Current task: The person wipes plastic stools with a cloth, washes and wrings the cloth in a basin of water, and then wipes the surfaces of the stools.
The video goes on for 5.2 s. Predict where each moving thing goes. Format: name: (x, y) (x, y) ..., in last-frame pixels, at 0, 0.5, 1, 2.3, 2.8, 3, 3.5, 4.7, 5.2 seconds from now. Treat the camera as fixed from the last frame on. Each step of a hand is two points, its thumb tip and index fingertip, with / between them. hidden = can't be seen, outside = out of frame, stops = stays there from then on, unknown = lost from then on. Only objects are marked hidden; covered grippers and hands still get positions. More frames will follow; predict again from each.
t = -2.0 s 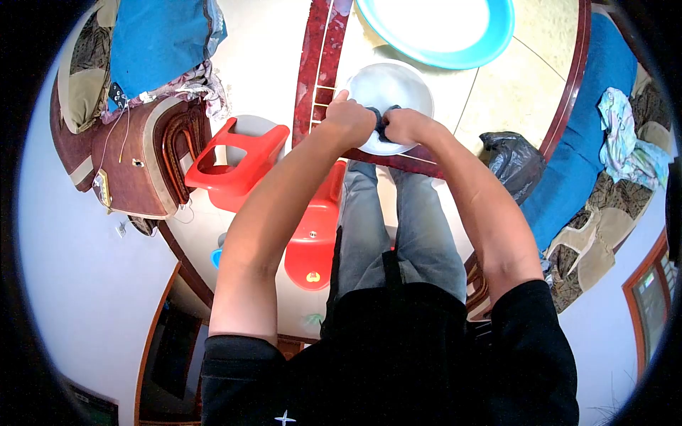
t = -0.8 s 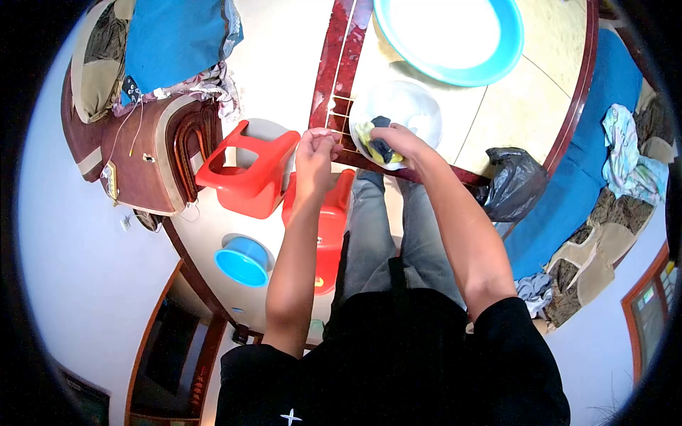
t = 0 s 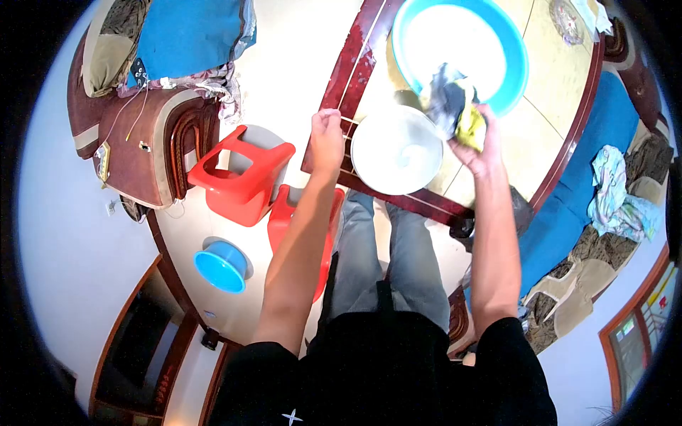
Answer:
yellow and gray cloth: (452, 106) (470, 52) (466, 55) (459, 60) (465, 47) (467, 38) (485, 48) (503, 61) (485, 56)
left hand: (335, 112)/(332, 112) (373, 84)/(318, 87) (370, 88)/(321, 86) (371, 87)/(321, 84) (370, 89)/(320, 85) (371, 89)/(320, 85) (400, 57)/(368, 25) (486, 54)/(504, 45) (470, 52)/(470, 47)
right hand: (473, 104)/(453, 97) (449, 63)/(463, 40) (449, 58)/(459, 46) (448, 66)/(454, 51) (465, 37)/(472, 42) (472, 16)/(465, 22) (483, 24)/(491, 28) (510, 50)/(490, 41) (470, 63)/(467, 60)

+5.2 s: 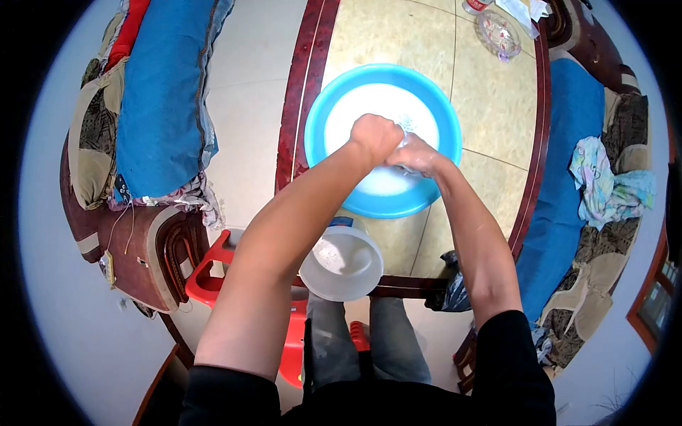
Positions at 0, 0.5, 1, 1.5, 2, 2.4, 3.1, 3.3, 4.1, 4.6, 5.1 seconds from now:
yellow and gray cloth: (403, 142) (390, 154) (396, 149) (404, 166) (385, 158) (390, 153) (362, 165) (374, 215) (320, 310) (337, 261) (345, 240)
left hand: (384, 146)/(384, 139) (390, 177)/(384, 168) (373, 161)/(378, 150) (394, 149)/(402, 142) (370, 163)/(371, 160) (395, 176)/(388, 175) (358, 156)/(359, 164) (359, 199)/(375, 205) (305, 301)/(301, 294) (326, 273)/(328, 269) (323, 257)/(324, 245)
right hand: (386, 160)/(387, 152) (396, 156)/(395, 148) (395, 175)/(390, 132) (394, 167)/(381, 153) (383, 168)/(386, 162) (398, 150)/(397, 142) (397, 151)/(408, 140) (372, 216)/(372, 204) (328, 319)/(333, 292) (352, 286)/(342, 278) (350, 259)/(349, 242)

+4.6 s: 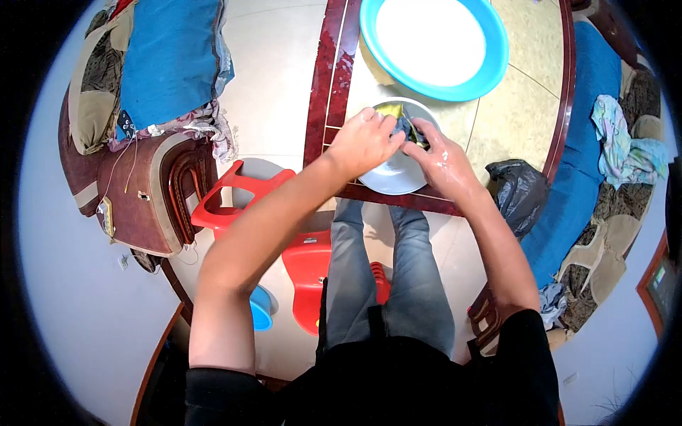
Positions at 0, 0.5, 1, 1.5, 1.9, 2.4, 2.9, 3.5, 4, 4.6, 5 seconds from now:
yellow and gray cloth: (404, 125) (404, 115) (394, 127) (385, 153) (390, 165) (396, 176) (407, 183) (400, 127) (392, 126) (393, 151) (395, 166)
left hand: (387, 143)/(389, 139) (378, 134)/(378, 121) (369, 143)/(364, 139) (369, 169)/(364, 172) (373, 169)/(383, 154) (372, 182)/(383, 167) (381, 187)/(385, 175) (372, 146)/(383, 135) (373, 141)/(373, 128) (370, 162)/(368, 161) (370, 168)/(369, 169)
right hand: (422, 155)/(410, 144) (407, 140)/(406, 120) (411, 147)/(397, 132) (413, 172)/(404, 165) (407, 178)/(402, 173) (426, 193)/(410, 173) (434, 191)/(422, 175) (426, 145)/(413, 124) (410, 138)/(407, 120) (415, 159)/(408, 147) (412, 173)/(410, 171)

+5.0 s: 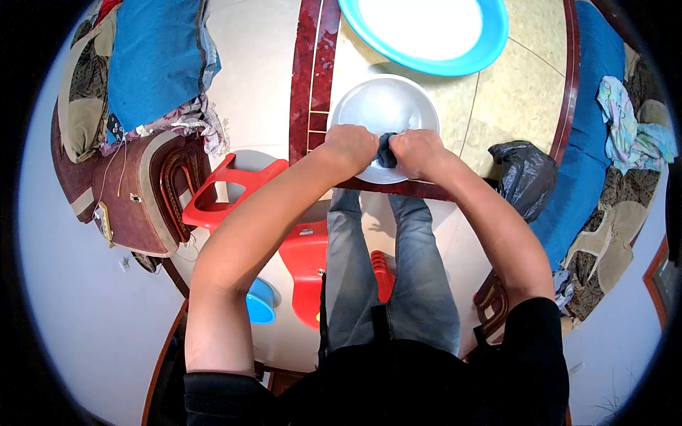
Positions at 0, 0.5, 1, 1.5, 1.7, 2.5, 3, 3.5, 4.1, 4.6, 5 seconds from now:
yellow and gray cloth: (386, 150) (386, 165) (375, 171) (359, 173) (363, 171) (371, 155) (372, 159) (399, 122) (377, 155) (391, 146) (446, 30)
left hand: (358, 154)/(357, 154) (372, 156)/(367, 150) (334, 137)/(326, 131) (339, 152)/(335, 151) (339, 151)/(336, 150) (337, 151)/(336, 149) (338, 152)/(335, 149) (337, 151)/(335, 149) (337, 152)/(334, 148) (310, 133)/(305, 132) (395, 53)/outside
right hand: (406, 158)/(403, 155) (391, 155)/(389, 157) (356, 155)/(387, 163) (354, 181)/(367, 174) (365, 185)/(370, 171) (371, 153)/(370, 147) (374, 147)/(370, 155) (405, 116)/(400, 116) (382, 152)/(385, 148) (401, 139)/(388, 128) (481, 16)/(449, 13)

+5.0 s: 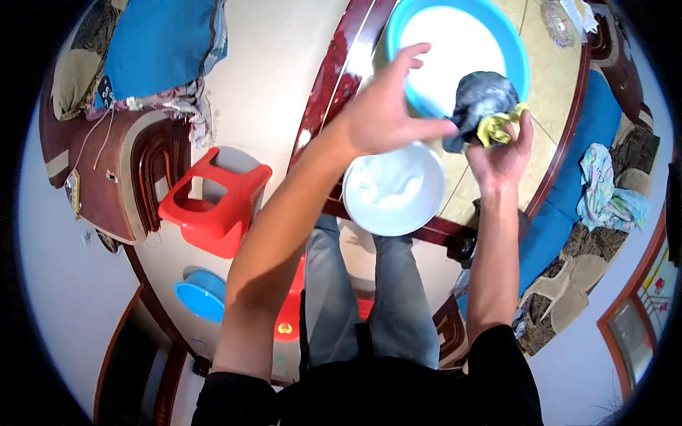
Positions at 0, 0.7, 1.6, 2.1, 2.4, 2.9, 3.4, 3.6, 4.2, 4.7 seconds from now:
yellow and gray cloth: (486, 110) (494, 78) (504, 68) (486, 57) (481, 60) (491, 60) (497, 70) (504, 80) (497, 59) (480, 63)
left hand: (448, 135)/(427, 48) (467, 62)/(488, 50) (487, 43)/(496, 40) (470, 48)/(471, 45) (470, 74)/(464, 69) (495, 79)/(491, 71) (522, 89)/(494, 87) (493, 80)/(495, 65) (486, 58)/(493, 53) (467, 62)/(464, 56)
right hand: (523, 111)/(492, 93) (518, 50)/(493, 43) (492, 59)/(487, 61) (481, 65)/(485, 70) (488, 70)/(489, 63) (507, 61)/(508, 59) (513, 75)/(513, 65) (506, 103)/(499, 70) (476, 68)/(474, 67) (481, 74)/(481, 68)

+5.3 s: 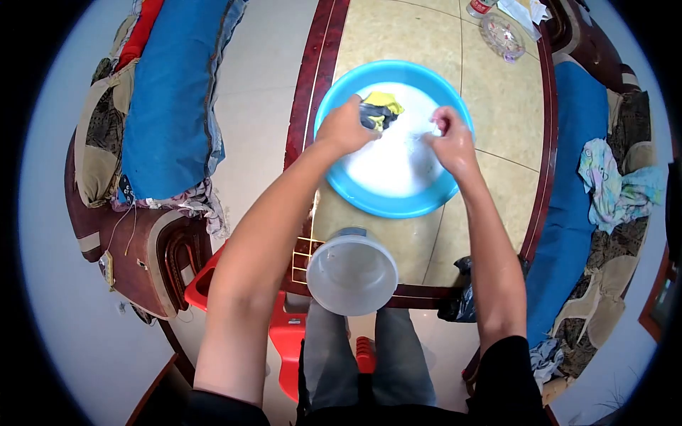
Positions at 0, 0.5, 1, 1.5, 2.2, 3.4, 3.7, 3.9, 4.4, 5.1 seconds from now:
yellow and gray cloth: (378, 111) (437, 148) (468, 259) outside outside outside outside outside outside outside
left hand: (379, 137)/(360, 107) (430, 160)/(414, 136) (432, 215)/(416, 179) outside outside outside outside outside outside outside
right hand: (425, 136)/(435, 125) (434, 142)/(427, 141) (474, 259)/(464, 242) outside outside outside outside outside outside outside

